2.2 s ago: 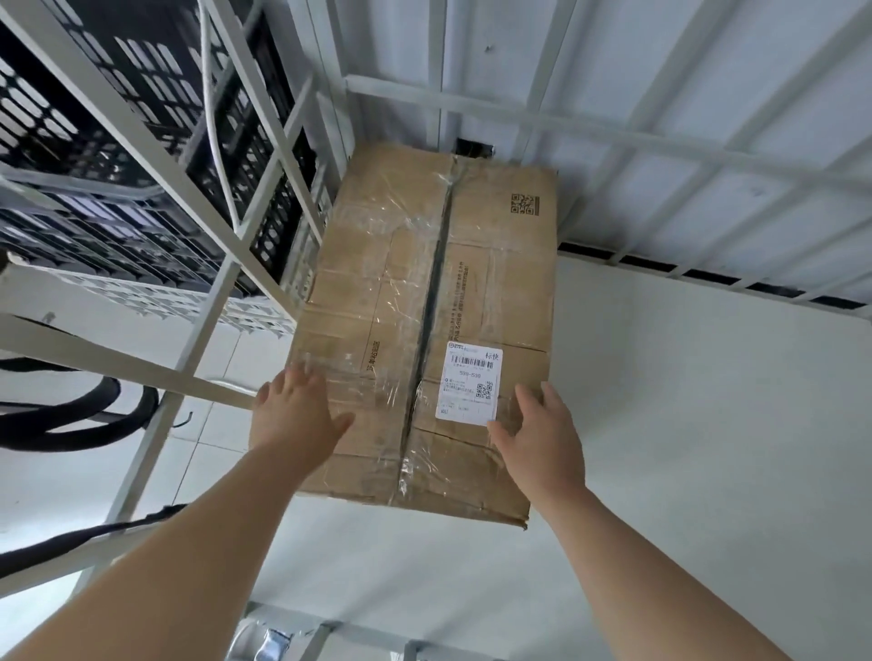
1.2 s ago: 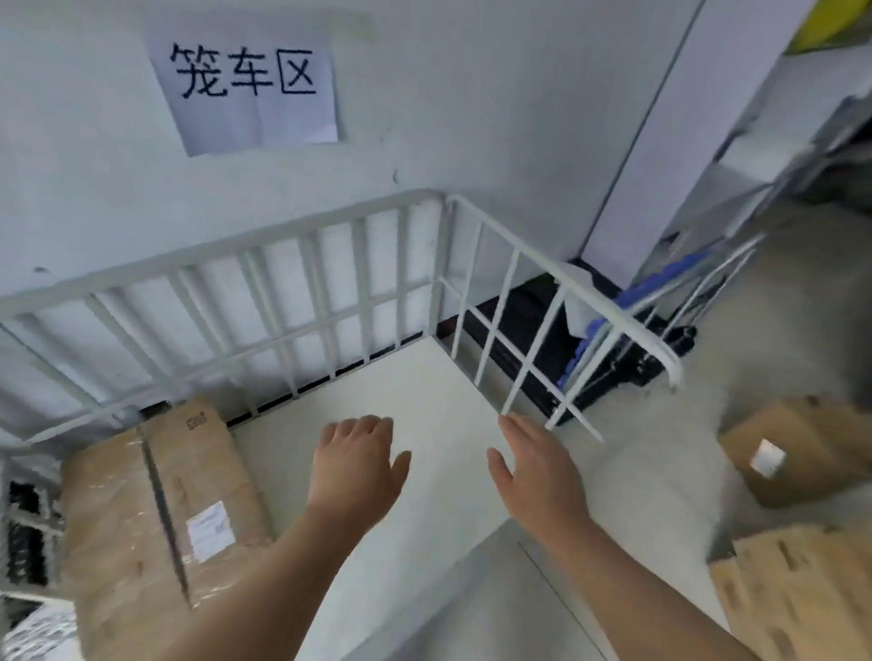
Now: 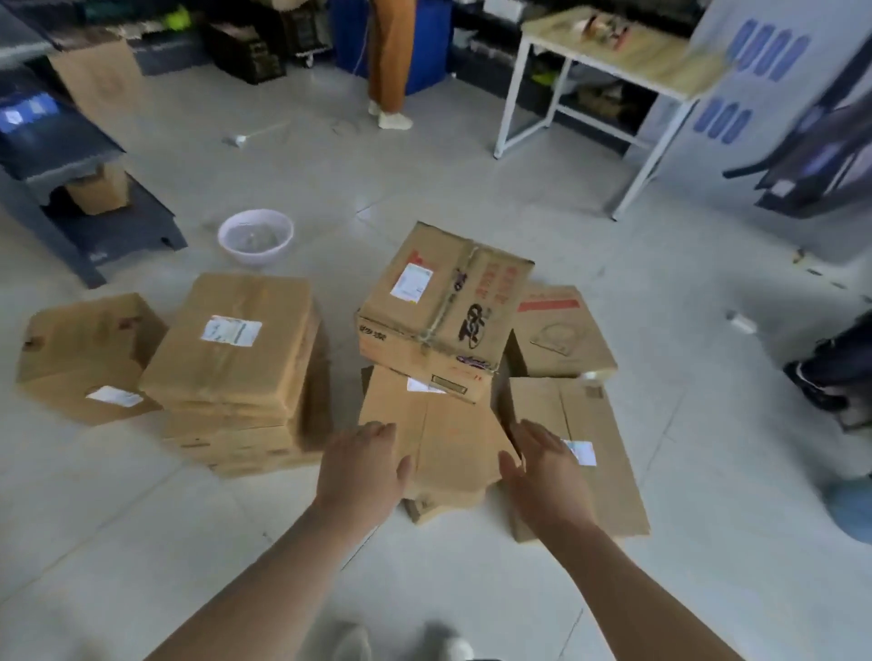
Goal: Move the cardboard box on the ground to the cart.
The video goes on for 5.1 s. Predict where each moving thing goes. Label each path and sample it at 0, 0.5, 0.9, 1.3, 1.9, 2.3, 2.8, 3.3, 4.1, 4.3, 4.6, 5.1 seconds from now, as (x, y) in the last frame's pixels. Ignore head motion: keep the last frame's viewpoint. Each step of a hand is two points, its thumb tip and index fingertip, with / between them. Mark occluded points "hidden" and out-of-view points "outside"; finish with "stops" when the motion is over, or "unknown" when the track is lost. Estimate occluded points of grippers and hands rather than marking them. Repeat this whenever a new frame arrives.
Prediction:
flat plain cardboard box with white label: (583, 450) (583, 450) (583, 450) (583, 450) (585, 459) (611, 456) (677, 423) (741, 400) outside hidden hidden hidden
left hand: (413, 449)/(395, 434) (591, 480)/(568, 472) (619, 492)/(599, 472) (572, 505)/(552, 480) (562, 507)/(540, 474) (580, 492)/(551, 470) (638, 467)/(594, 436) (713, 474)/(649, 458) outside unknown
right hand: (503, 456)/(508, 432) (680, 499)/(681, 474) (689, 499)/(685, 482) (636, 503)/(635, 488) (615, 495)/(619, 476) (643, 484)/(652, 470) (718, 458)/(725, 440) (810, 414)/(801, 379) (540, 655)/(497, 549) outside unknown

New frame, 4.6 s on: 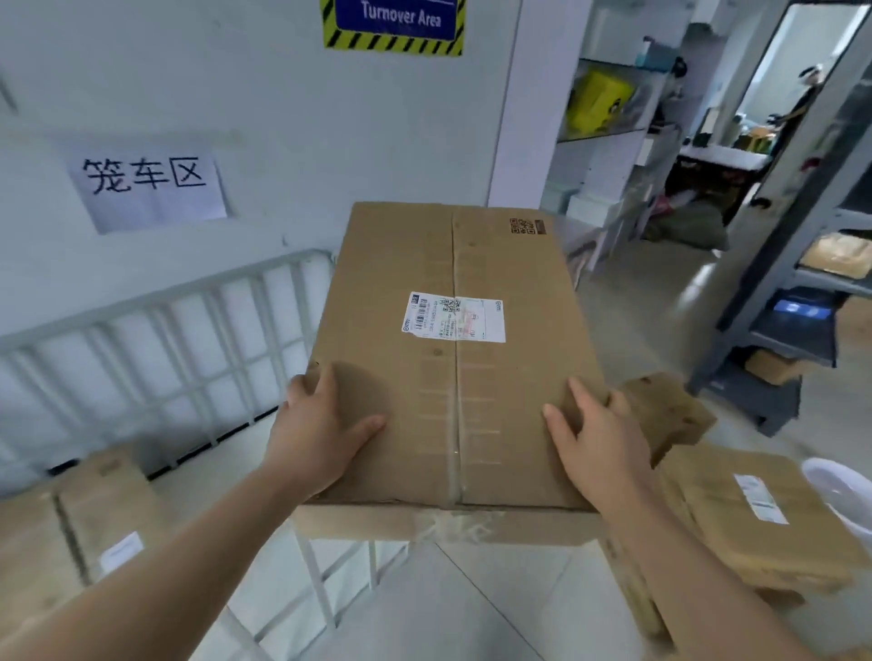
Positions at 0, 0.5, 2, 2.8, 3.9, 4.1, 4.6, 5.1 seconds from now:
flat plain cardboard box with white label: (454, 357) (298, 304) (237, 453) (228, 467) (233, 423) (233, 423) (233, 423) hidden
left hand: (380, 412)/(336, 372) (252, 367)/(200, 363) (221, 490)/(186, 500) (225, 520)/(184, 524) (219, 383)/(213, 385) (250, 354)/(244, 354) (391, 341)/(389, 337) (647, 399)/(635, 392)
right hand: (550, 402)/(574, 373) (377, 314)/(387, 294) (282, 438)/(288, 429) (281, 475)/(284, 455) (279, 364)/(283, 358) (302, 352)/(304, 341) (438, 350)/(445, 338) (716, 448)/(716, 438)

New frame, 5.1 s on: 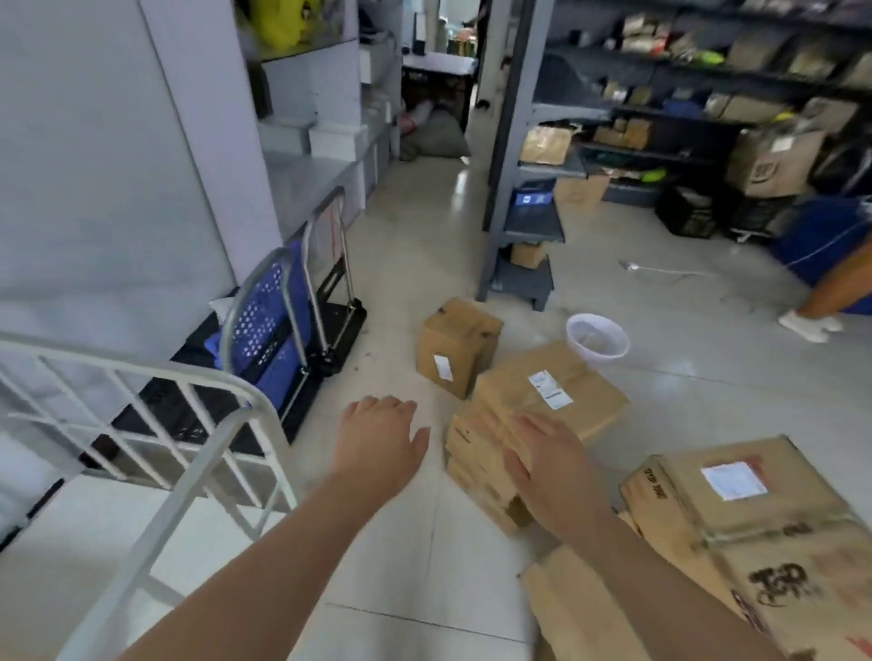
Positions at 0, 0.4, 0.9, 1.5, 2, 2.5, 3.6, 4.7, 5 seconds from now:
cardboard box with TOP logo and red text: (756, 545) (756, 545) (756, 545) (756, 545) (767, 536) (790, 560) outside outside outside
left hand: (428, 421)/(416, 407) (612, 423)/(597, 409) (730, 461)/(714, 457) (734, 526)/(722, 491) (707, 506)/(700, 464) (751, 528)/(732, 483) outside outside outside
right hand: (511, 450)/(509, 432) (700, 479)/(702, 469) (818, 566)/(830, 556) (823, 646)/(839, 646) (787, 617)/(816, 619) (825, 635)/(870, 657) outside outside outside

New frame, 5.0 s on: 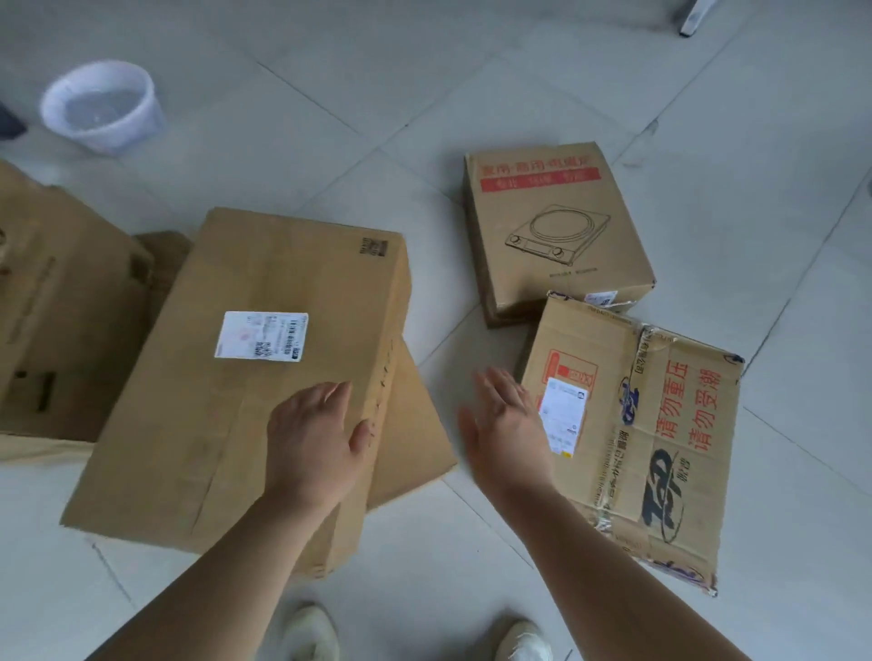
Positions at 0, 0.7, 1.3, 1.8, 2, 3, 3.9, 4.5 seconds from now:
large cardboard box marked 中关村Z2: (245, 382) (301, 370) (299, 364) (121, 346) outside hidden outside outside
left hand: (361, 421)/(344, 388) (169, 484)/(131, 416) (133, 464)/(92, 402) unknown
right hand: (463, 406)/(476, 371) (283, 472)/(322, 421) (264, 413)/(328, 363) outside unknown

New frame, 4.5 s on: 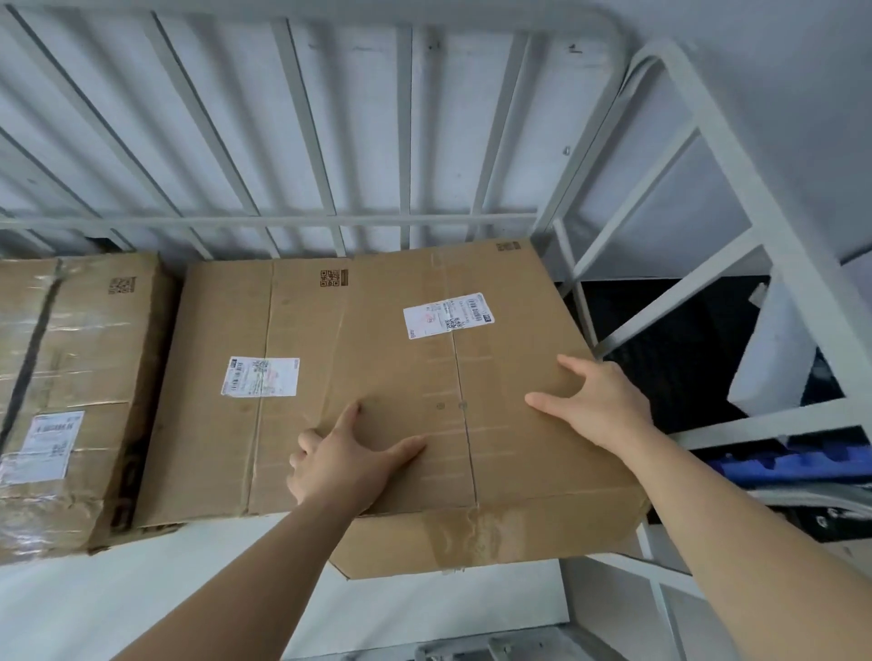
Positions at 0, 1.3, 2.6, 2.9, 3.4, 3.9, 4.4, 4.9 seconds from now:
large cardboard box marked 中关村Z2: (463, 395) (443, 368) (424, 330) (424, 330) (424, 330) hidden hidden hidden
left hand: (424, 434)/(354, 397) (424, 451)/(381, 411) unknown
right hand: (525, 392)/(558, 351) (495, 419)/(521, 384) unknown

